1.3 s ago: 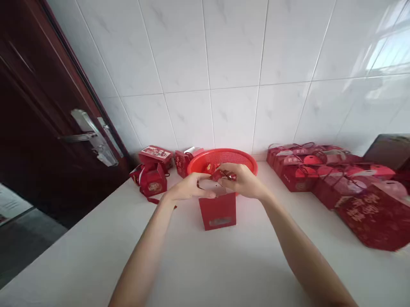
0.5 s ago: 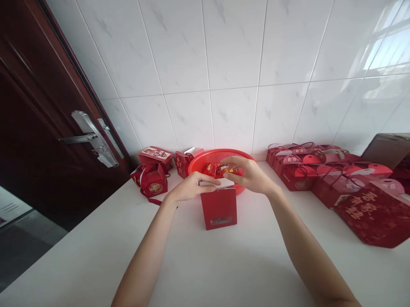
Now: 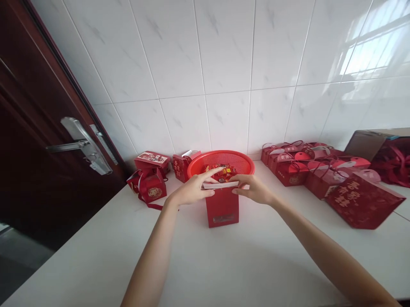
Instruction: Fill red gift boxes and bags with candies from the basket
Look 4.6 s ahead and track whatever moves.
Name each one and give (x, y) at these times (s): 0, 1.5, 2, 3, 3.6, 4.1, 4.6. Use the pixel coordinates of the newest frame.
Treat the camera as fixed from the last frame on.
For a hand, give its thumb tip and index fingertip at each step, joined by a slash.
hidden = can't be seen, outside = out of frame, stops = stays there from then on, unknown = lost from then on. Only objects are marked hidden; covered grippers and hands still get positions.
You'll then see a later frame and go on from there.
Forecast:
red gift bag with window: (222, 205) (297, 188) (354, 200) (359, 201) (365, 189) (365, 189) hidden
left hand: (215, 192)/(222, 169) (300, 285)/(305, 289) (301, 303)/outside (299, 298)/(302, 301) (220, 169)/(225, 169) (181, 162)/(185, 160) (175, 143)/(174, 143)
right hand: (232, 190)/(226, 184) (313, 175)/(312, 175) (380, 190)/(378, 192) (368, 184)/(385, 181) (264, 218)/(257, 215) (261, 225)/(253, 224) (258, 217)/(251, 213)

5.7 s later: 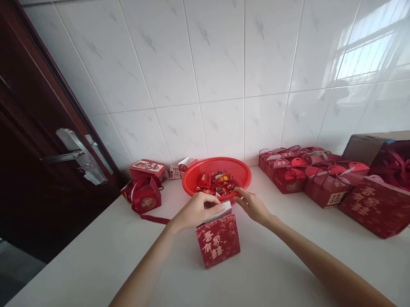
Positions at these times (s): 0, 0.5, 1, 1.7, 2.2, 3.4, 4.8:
red gift bag with gold characters: (218, 238) (218, 230) (219, 220) stops
left hand: (227, 205)/(222, 216) (223, 196)/(222, 203) (223, 182)/(218, 192) (231, 193)/(233, 190) unknown
right hand: (233, 196)/(231, 192) (243, 201)/(240, 194) (244, 199)/(241, 192) (243, 202)/(240, 191) (246, 180)/(241, 178) (236, 178)/(233, 174) (233, 177)/(234, 176)

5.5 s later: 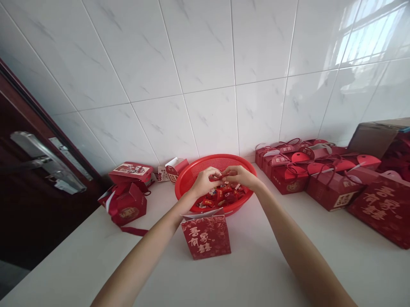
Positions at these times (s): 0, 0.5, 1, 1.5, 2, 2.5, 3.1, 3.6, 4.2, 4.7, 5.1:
handful of wrapped candies: (220, 177) (232, 175) (232, 173) (231, 172) (231, 172) (229, 166) (234, 169) stops
left hand: (226, 181)/(222, 180) (223, 204)/(238, 202) (229, 193)/(225, 194) (212, 183)/(213, 178) (207, 192)/(212, 186) (217, 161)/(222, 169) (222, 190)/(219, 186) (213, 169)/(210, 168) (218, 182)/(221, 184) (218, 183)/(221, 177) (217, 180)/(218, 182)
right hand: (221, 180)/(223, 178) (229, 170)/(234, 171) (229, 169)/(235, 169) (227, 171)/(231, 171) (227, 169)/(231, 170) (227, 162)/(230, 165) (230, 159)/(235, 163) (232, 158)/(233, 160) stops

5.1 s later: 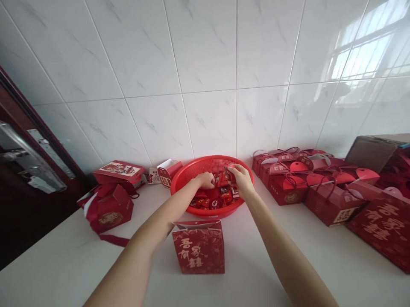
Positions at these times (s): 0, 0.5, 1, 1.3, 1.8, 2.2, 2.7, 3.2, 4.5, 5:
left hand: (212, 186)/(213, 188) (207, 181)/(210, 179) (214, 184)/(221, 182) (220, 185)/(212, 191) (221, 195)/(224, 195) (223, 200)/(228, 198) (227, 165)/(224, 168) (224, 166)/(223, 171) (214, 208)/(215, 202) (218, 173)/(222, 173)

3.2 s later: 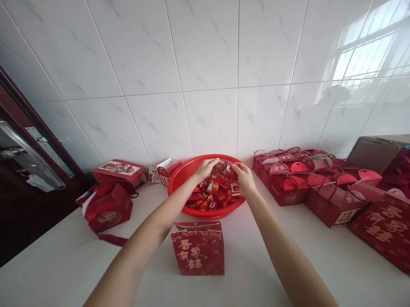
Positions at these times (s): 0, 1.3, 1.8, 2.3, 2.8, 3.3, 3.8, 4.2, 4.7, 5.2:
red gift bag with gold characters: (199, 249) (199, 249) (199, 249) (199, 249) (199, 249) (199, 249) (211, 243) (210, 240) (214, 241) (215, 239)
handful of wrapped candies: (226, 170) (231, 170) (228, 171) (228, 171) (225, 172) (223, 168) (209, 185) (204, 194) (197, 203) (209, 211)
left hand: (224, 165)/(222, 171) (213, 209)/(214, 202) (218, 172)/(222, 173) (222, 165)/(219, 161) (221, 161)/(220, 156) (173, 210)/(178, 216) (197, 229)/(198, 222) (198, 233)/(204, 222) (208, 239)/(203, 233) (211, 239)/(212, 205)
right hand: (230, 163)/(232, 166) (233, 163)/(235, 167) (231, 163)/(233, 167) (228, 164)/(231, 168) (227, 165)/(228, 168) (225, 160)/(225, 163) (214, 169)/(217, 174) (211, 178)/(214, 184) (199, 190)/(204, 195) (206, 209)/(204, 216)

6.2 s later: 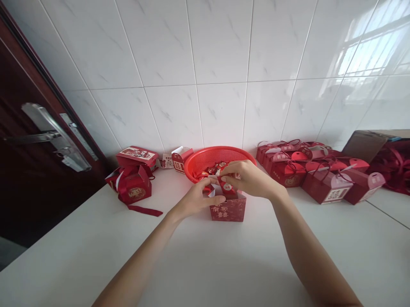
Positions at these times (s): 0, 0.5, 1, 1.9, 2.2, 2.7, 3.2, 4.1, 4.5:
red gift bag with gold characters: (227, 206) (227, 206) (229, 207) (236, 210) (236, 210) (235, 209) (235, 210) (250, 208) (266, 194)
left hand: (226, 197)/(223, 186) (223, 186)/(223, 191) (225, 190)/(226, 194) (225, 195)/(227, 194) (226, 197)/(227, 195) (226, 191)/(225, 197) (225, 193)/(228, 197) (229, 204)/(236, 200) (233, 208)/(234, 202)
right hand: (224, 176)/(224, 187) (228, 177)/(223, 172) (240, 193)/(234, 185) (248, 190)/(240, 189) (247, 190)/(241, 193) (248, 192)/(243, 197) (248, 192)/(242, 188) (261, 183)/(266, 196) (281, 175)/(280, 182)

